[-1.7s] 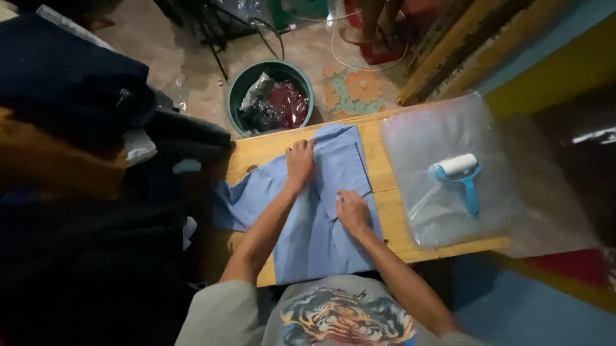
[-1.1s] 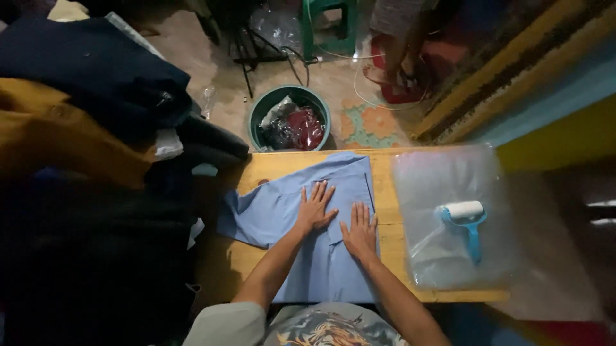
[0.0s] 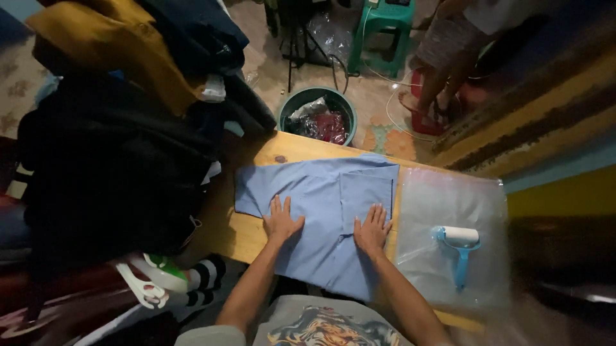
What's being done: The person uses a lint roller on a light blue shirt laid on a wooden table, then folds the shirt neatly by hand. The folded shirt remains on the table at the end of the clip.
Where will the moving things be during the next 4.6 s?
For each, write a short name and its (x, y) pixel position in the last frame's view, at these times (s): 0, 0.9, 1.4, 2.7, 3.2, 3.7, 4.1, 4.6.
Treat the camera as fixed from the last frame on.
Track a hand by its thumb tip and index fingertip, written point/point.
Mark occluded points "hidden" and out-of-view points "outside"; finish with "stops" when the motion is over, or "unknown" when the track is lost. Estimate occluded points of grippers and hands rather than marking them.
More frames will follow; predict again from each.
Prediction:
light blue shirt: (325, 217) (321, 205) (319, 198) (321, 220) (315, 209) (320, 206) (321, 211) (323, 211)
left hand: (304, 216)/(289, 198) (271, 178)/(259, 159) (271, 178)/(260, 159) (271, 261)/(268, 251) (263, 245)/(259, 250) (257, 236)/(258, 245) (256, 232)/(257, 241) (273, 233)/(273, 240)
right hand: (356, 219)/(374, 205) (341, 199)/(360, 186) (323, 202)/(334, 188) (320, 299)/(320, 295) (346, 184)/(348, 172) (359, 177)/(360, 164) (363, 170)/(361, 162) (367, 166)/(370, 174)

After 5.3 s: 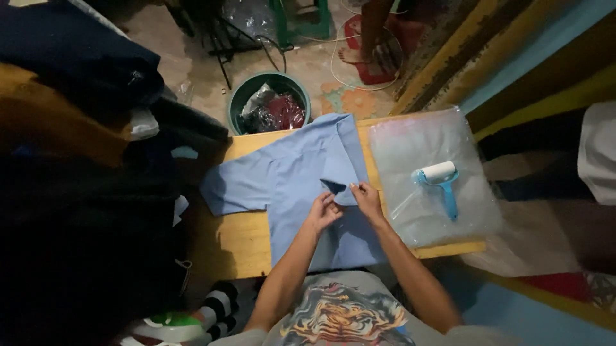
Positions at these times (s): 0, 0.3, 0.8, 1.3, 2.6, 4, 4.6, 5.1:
left hand: (331, 191)/(330, 200) (335, 198)/(334, 196) (343, 223)/(342, 219) (332, 218)/(329, 218) (339, 204)/(338, 208) (321, 202)/(311, 191) (309, 207)/(300, 190) (308, 218)/(296, 199)
right hand: (351, 183)/(353, 190) (366, 192)/(365, 198) (367, 208)/(369, 207) (376, 205)/(375, 205) (370, 214)/(372, 213) (368, 217)/(377, 209) (368, 223)/(370, 214) (427, 191)/(437, 181)

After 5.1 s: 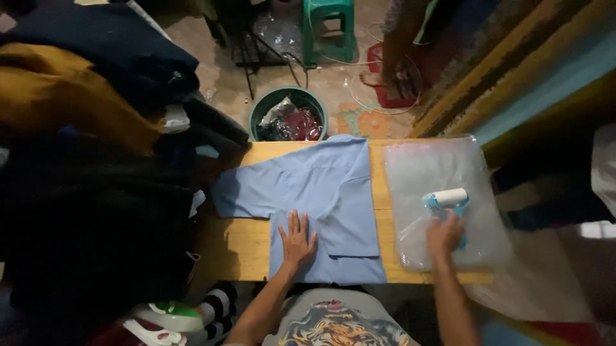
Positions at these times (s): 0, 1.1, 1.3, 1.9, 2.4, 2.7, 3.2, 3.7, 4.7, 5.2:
blue-handled lint roller: (449, 208) (343, 209) (324, 204) (313, 199) (318, 203) (306, 204) (342, 198) (343, 161) (334, 218) (322, 206)
left hand: (315, 233)/(307, 213) (351, 210)/(353, 208) (330, 209)/(332, 206) (322, 210)/(309, 201) (328, 221)/(316, 202) (316, 212)/(308, 217) (341, 196)/(341, 208) (344, 166)/(349, 175) (333, 222)/(333, 225) (330, 216)/(327, 216)
right hand: (436, 219)/(447, 210) (348, 230)/(353, 217) (349, 230)/(350, 220) (343, 207)/(346, 192) (338, 188)/(346, 171) (344, 188)/(354, 172) (352, 233)/(353, 210) (342, 227)/(355, 212) (342, 233)/(355, 214) (339, 235)/(340, 222)

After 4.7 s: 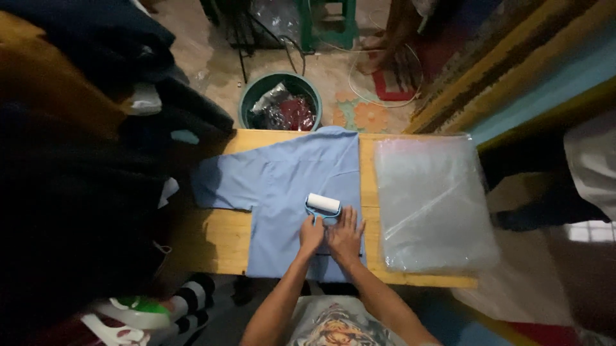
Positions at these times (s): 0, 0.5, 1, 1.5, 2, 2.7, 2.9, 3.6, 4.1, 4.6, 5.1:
light blue shirt: (296, 200) (296, 200) (296, 200) (296, 200) (295, 197) (295, 192) (297, 191) (299, 194) (305, 195) (322, 193) (322, 196)
blue-handled lint roller: (321, 211) (310, 199) (406, 188) (439, 199) stops
left hand: (319, 216)/(320, 218) (316, 210)/(313, 210) (339, 216)/(334, 199) (229, 196)/(222, 188) (231, 182)/(224, 172) (241, 174)/(227, 161) (245, 160)/(238, 147) (255, 150)/(255, 151) (265, 148)/(264, 148) (297, 139)/(296, 139) (293, 146)/(299, 140)
right hand: (329, 228)/(343, 209) (324, 231)/(327, 217) (394, 224)/(401, 222) (434, 225)/(443, 224) (336, 208)/(350, 193) (306, 197)/(323, 183) (302, 198)/(319, 184) (242, 222)/(261, 217) (256, 218)/(258, 216) (301, 212)/(305, 197) (338, 191)/(344, 174)

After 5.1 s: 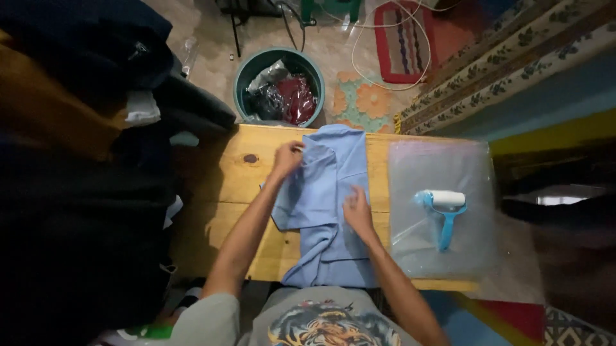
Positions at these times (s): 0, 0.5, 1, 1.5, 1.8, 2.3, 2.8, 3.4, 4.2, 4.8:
left hand: (299, 153)/(305, 146) (299, 144)/(306, 140) (302, 131)/(300, 132) (288, 161)/(279, 149) (283, 194)/(266, 180) (273, 165)/(271, 165) (268, 175)/(254, 149) (308, 279)/(300, 256) (300, 221)/(296, 200) (297, 256)/(289, 255)
right hand: (346, 203)/(352, 185) (316, 152)/(320, 145) (323, 143)/(326, 139) (333, 159)/(339, 149) (318, 226)/(319, 223) (307, 251)/(325, 240) (312, 252)/(317, 249) (326, 258)/(333, 241) (300, 188)/(311, 167) (307, 230)/(318, 217)

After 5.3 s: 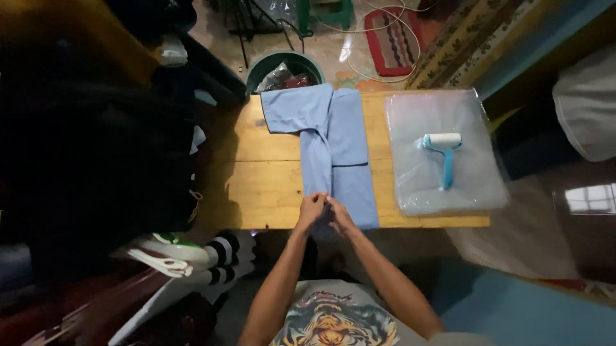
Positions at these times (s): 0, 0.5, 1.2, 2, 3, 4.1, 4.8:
left hand: (325, 193)/(327, 195) (321, 227)/(314, 220) (339, 228)/(345, 233) (322, 225)/(313, 219) (297, 218)/(300, 218) (303, 206)/(299, 209) (306, 210)/(301, 215)
right hand: (323, 199)/(320, 197) (328, 202)/(327, 203) (339, 228)/(340, 233) (333, 237)/(333, 229) (319, 240)/(321, 240) (333, 211)/(337, 209) (326, 201)/(332, 202)

